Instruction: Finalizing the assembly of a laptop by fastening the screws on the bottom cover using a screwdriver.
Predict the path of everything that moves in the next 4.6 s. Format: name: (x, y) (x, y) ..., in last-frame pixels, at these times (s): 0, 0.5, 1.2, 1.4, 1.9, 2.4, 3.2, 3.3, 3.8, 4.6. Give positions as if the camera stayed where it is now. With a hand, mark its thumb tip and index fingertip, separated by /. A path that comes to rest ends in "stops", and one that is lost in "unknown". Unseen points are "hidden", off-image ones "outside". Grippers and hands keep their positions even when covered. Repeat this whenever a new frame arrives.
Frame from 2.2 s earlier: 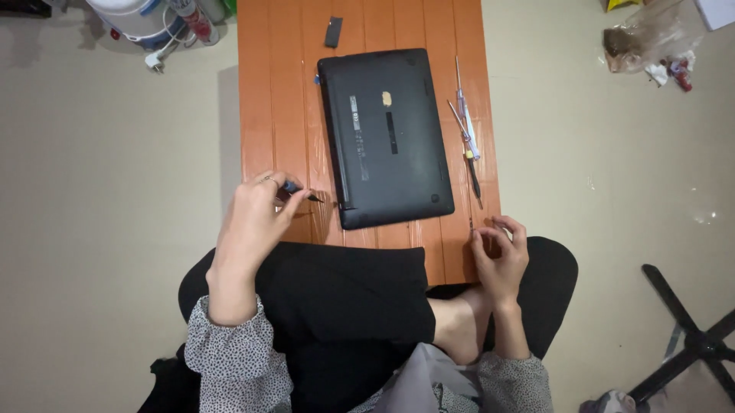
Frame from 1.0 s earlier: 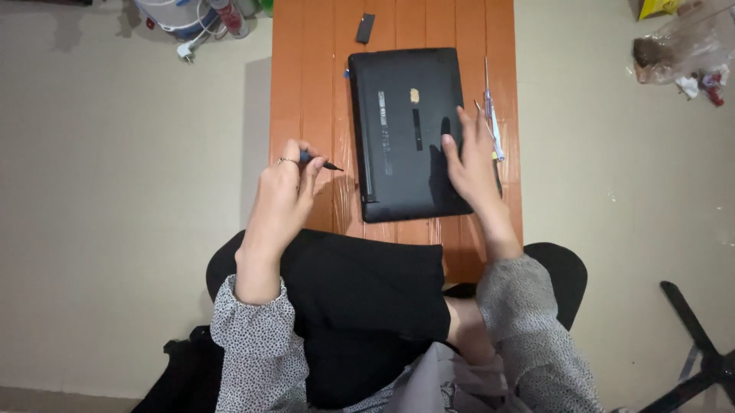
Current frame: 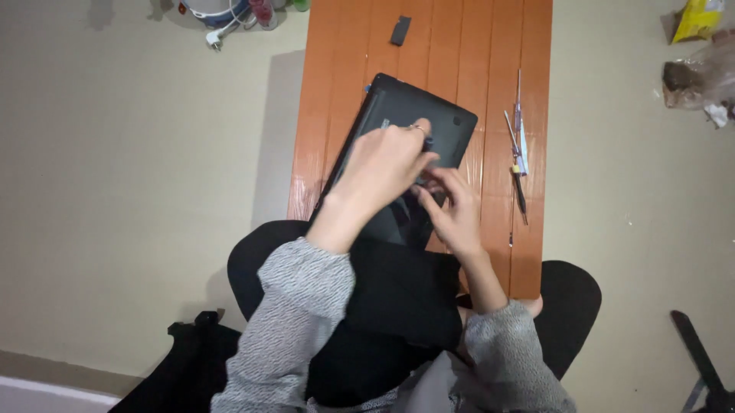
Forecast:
black screwdriver with blue cap: (426, 170) (419, 156) (427, 160) (423, 165) (420, 165) (425, 165) (421, 169) (419, 170) (409, 166) (406, 163)
left hand: (426, 158)/(417, 143) (419, 153)/(409, 146) (402, 154)/(403, 146) (401, 155)/(403, 147) (403, 162)/(405, 155) (396, 153)/(400, 151) (395, 151)/(399, 152) (394, 153)/(399, 154) (407, 180)/(405, 158) (402, 176)/(406, 166)
right hand: (412, 187)/(422, 171) (413, 170)/(415, 169) (414, 175)/(413, 167) (409, 174)/(411, 174) (409, 175)/(411, 177) (408, 174)/(413, 178) (411, 176)/(411, 176) (410, 176)/(412, 178) (405, 177)/(419, 162) (415, 183)/(416, 179)

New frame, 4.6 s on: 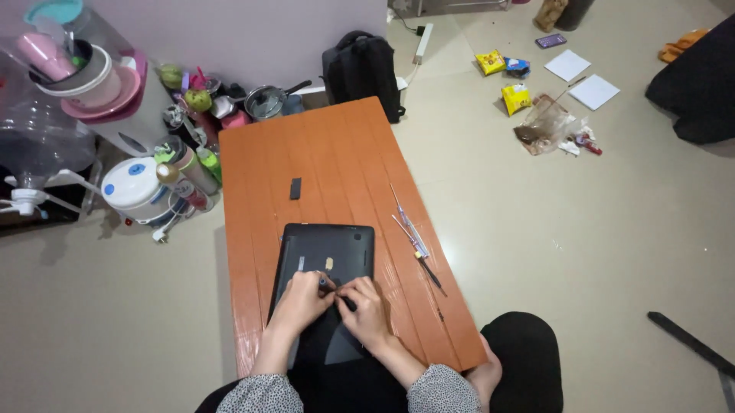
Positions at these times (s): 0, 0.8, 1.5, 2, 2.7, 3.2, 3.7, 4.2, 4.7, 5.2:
black screwdriver with blue cap: (326, 287) (324, 287) (330, 284) (328, 285) (332, 291) (328, 290) (334, 293) (327, 288) (333, 284) (341, 284)

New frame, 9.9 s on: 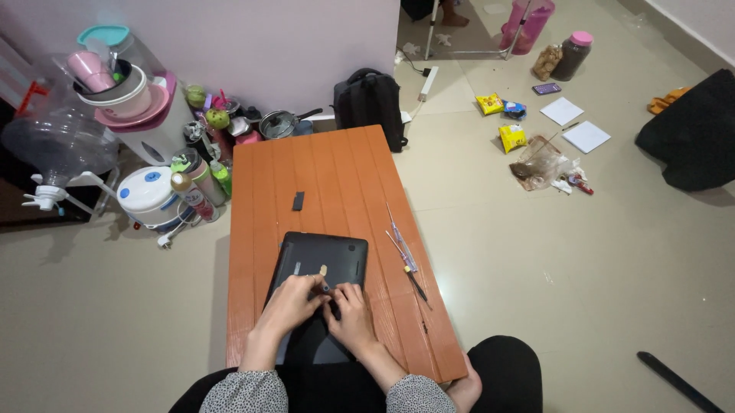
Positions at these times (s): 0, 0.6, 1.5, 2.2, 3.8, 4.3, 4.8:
black screwdriver with blue cap: (325, 289) (321, 289) (332, 293) (325, 284) (275, 253) (270, 252) (273, 266)
left hand: (317, 302)/(320, 292) (320, 302)/(317, 294) (335, 300)/(334, 294) (331, 292)/(328, 287) (281, 258)/(283, 259) (281, 255)/(276, 267) (285, 277)/(273, 285)
right hand: (327, 305)/(329, 295) (327, 310)/(329, 298) (372, 316)/(377, 313) (428, 319)/(429, 320) (376, 400)/(456, 357) unknown

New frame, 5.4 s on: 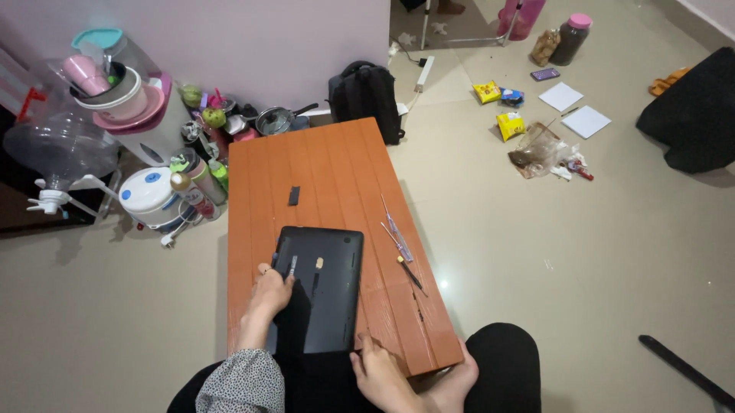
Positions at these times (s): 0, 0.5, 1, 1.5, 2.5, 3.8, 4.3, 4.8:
black laptop: (315, 288) (315, 290) (315, 290) (319, 296) (305, 265) (307, 270) (304, 261) (305, 276)
black screwdriver with blue cap: (273, 262) (269, 262) (264, 255) (265, 262) (241, 267) (266, 263) (271, 253) (276, 266)
left hand: (288, 278)/(269, 276) (269, 289)/(265, 277) (276, 270)/(261, 272) (281, 266)/(260, 274) (262, 267)/(250, 281) (283, 264)/(251, 254) (290, 254)/(257, 252) (290, 269)/(254, 265)
right hand: (356, 356)/(361, 341) (346, 369)/(350, 337) (347, 367)/(351, 360) (351, 374)/(350, 371) (347, 375)/(346, 344) unknown

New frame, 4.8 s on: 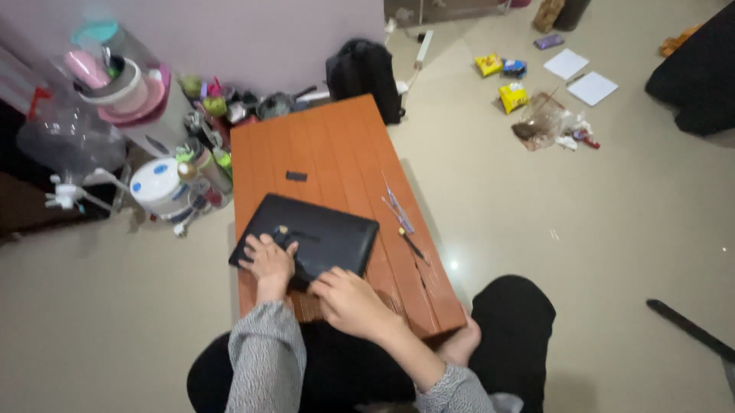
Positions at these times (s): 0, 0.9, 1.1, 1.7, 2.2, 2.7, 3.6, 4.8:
black laptop: (305, 243) (302, 245) (303, 246) (308, 231) (318, 230) (322, 235) (307, 253) (317, 254)
black screwdriver with blue cap: (280, 240) (239, 237) (239, 242) (242, 232) (235, 221) (242, 217) (232, 229) (249, 238)
left hand: (293, 242)/(259, 239) (251, 257)/(237, 249) (254, 264)/(237, 256) (257, 256)/(242, 242) (252, 245)/(237, 231) (256, 238)/(239, 227) (249, 244)/(230, 242) (279, 281)/(246, 245)
right hand: (327, 299)/(314, 291) (354, 285)/(359, 282) (357, 285)/(355, 279) (354, 285)/(356, 268) (359, 289)/(359, 270) (359, 287)/(355, 261) (338, 291)/(342, 262) (346, 286)/(358, 256)

